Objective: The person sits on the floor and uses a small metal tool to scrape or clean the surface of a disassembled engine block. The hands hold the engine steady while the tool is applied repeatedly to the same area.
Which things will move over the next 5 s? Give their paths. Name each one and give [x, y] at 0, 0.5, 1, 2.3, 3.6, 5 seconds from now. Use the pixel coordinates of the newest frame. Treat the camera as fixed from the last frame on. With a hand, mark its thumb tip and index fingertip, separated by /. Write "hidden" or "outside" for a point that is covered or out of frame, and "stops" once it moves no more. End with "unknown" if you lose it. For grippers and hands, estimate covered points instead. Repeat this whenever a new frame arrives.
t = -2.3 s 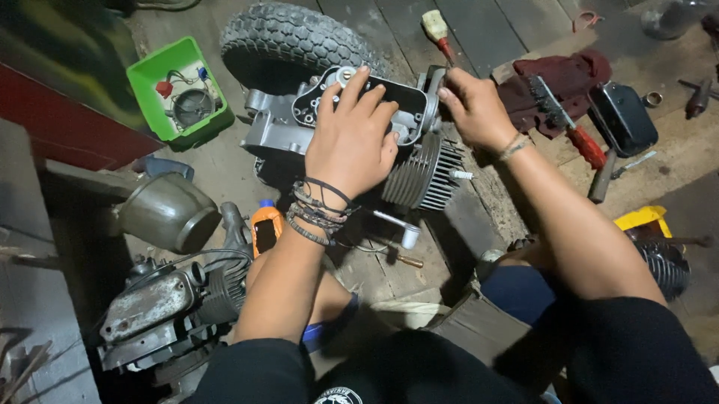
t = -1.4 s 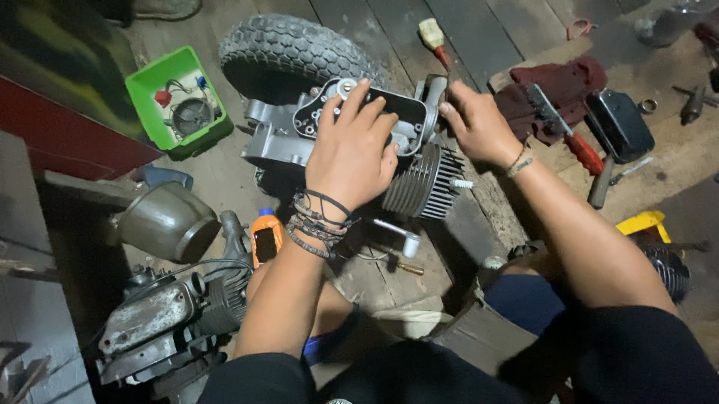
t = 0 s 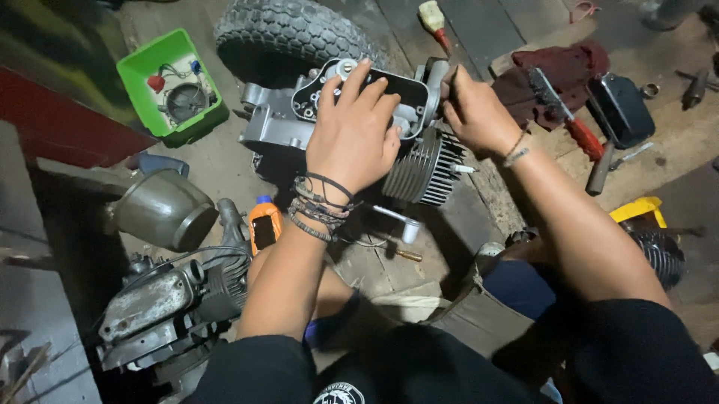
small thin metal scraping tool: [448, 94] [450, 95] [450, 94] [458, 98] [462, 82] [452, 99]
right hand: [446, 103]/[446, 93] [448, 107]/[447, 100] [450, 105]/[448, 93] [457, 108]/[453, 99] [458, 87]/[454, 84] [450, 110]/[446, 100]

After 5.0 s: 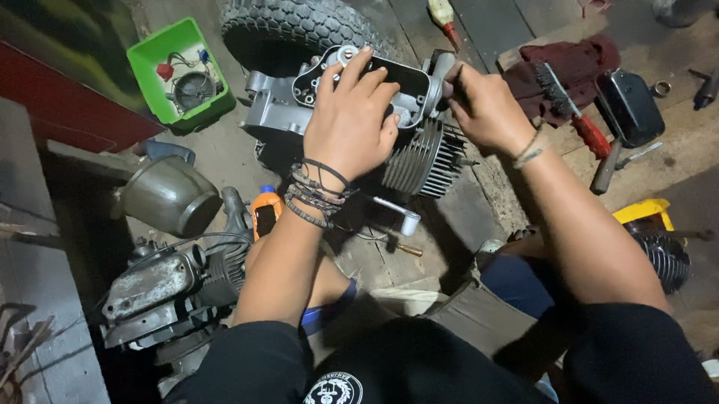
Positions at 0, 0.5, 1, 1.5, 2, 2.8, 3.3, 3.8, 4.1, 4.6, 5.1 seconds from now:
small thin metal scraping tool: [455, 90] [448, 102] [458, 87] [456, 94] [455, 98] [456, 89] [454, 88] [449, 101] [444, 109] [467, 82] [451, 100]
right hand: [453, 102]/[449, 91] [444, 110]/[443, 106] [461, 102]/[454, 89] [452, 103]/[446, 101] [447, 112]/[445, 105] [463, 106]/[454, 90] [440, 99]/[458, 100] [452, 102]/[449, 108] [446, 112]/[442, 113] [462, 89]/[460, 89] [442, 110]/[439, 108]

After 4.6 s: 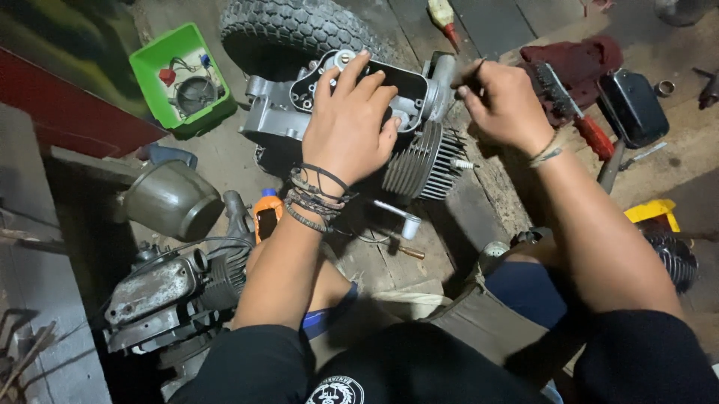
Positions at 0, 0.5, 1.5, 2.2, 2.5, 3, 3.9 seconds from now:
small thin metal scraping tool: [465, 82] [449, 100] [447, 131] [438, 137] [434, 140] [432, 138] [444, 139]
right hand: [460, 89]/[458, 88] [440, 110]/[437, 108] [446, 131]/[449, 131] [451, 133]/[441, 136] [453, 139]/[438, 142] [448, 129]/[437, 136] [455, 137]/[466, 153]

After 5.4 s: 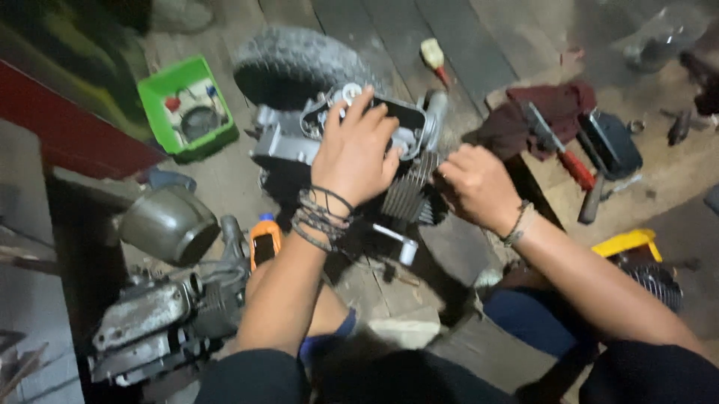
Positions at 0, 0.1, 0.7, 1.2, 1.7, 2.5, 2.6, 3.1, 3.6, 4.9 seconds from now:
small thin metal scraping tool: [437, 172] [436, 168] [437, 173] [433, 166] [430, 169] [470, 151] [466, 154] [446, 159] [442, 167] [435, 170]
right hand: [443, 174]/[449, 181] [437, 177]/[448, 180] [438, 183]/[447, 180] [440, 173]/[441, 174] [435, 179]/[441, 177] [461, 151]/[466, 153] [456, 154]/[458, 157] [438, 164]/[447, 163] [436, 171]/[454, 178] [433, 169]/[445, 175]

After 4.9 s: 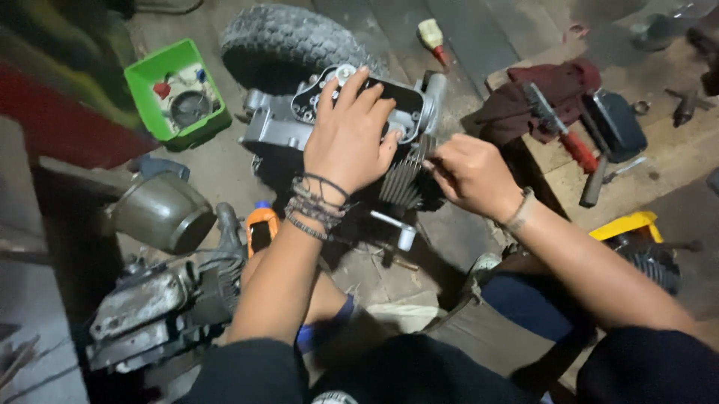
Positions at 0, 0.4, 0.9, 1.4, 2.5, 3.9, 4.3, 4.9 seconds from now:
small thin metal scraping tool: [431, 159] [428, 164] [425, 162] [457, 116] [443, 112] [445, 116] [442, 114] [438, 132]
right hand: [429, 159]/[443, 165] [429, 167]/[442, 174] [432, 168]/[441, 177] [443, 116]/[448, 123] [441, 113]/[441, 116] [439, 119]/[438, 118] [454, 117]/[440, 112] [447, 140]/[432, 133]

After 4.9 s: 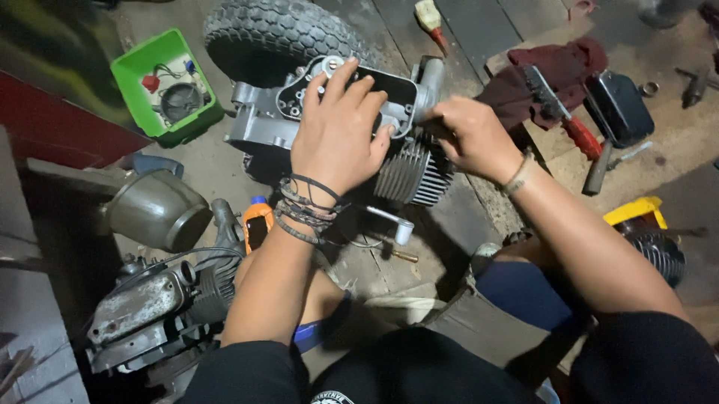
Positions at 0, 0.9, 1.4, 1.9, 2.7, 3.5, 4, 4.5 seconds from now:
small thin metal scraping tool: [431, 121] [436, 138] [429, 136] [435, 135] [448, 125] [452, 85] [430, 113] [418, 135]
right hand: [441, 130]/[425, 123] [431, 142]/[444, 145] [418, 141]/[446, 154] [422, 138]/[444, 152] [437, 124]/[458, 153] [447, 87]/[456, 102] [426, 117]/[432, 121] [436, 137]/[430, 145]

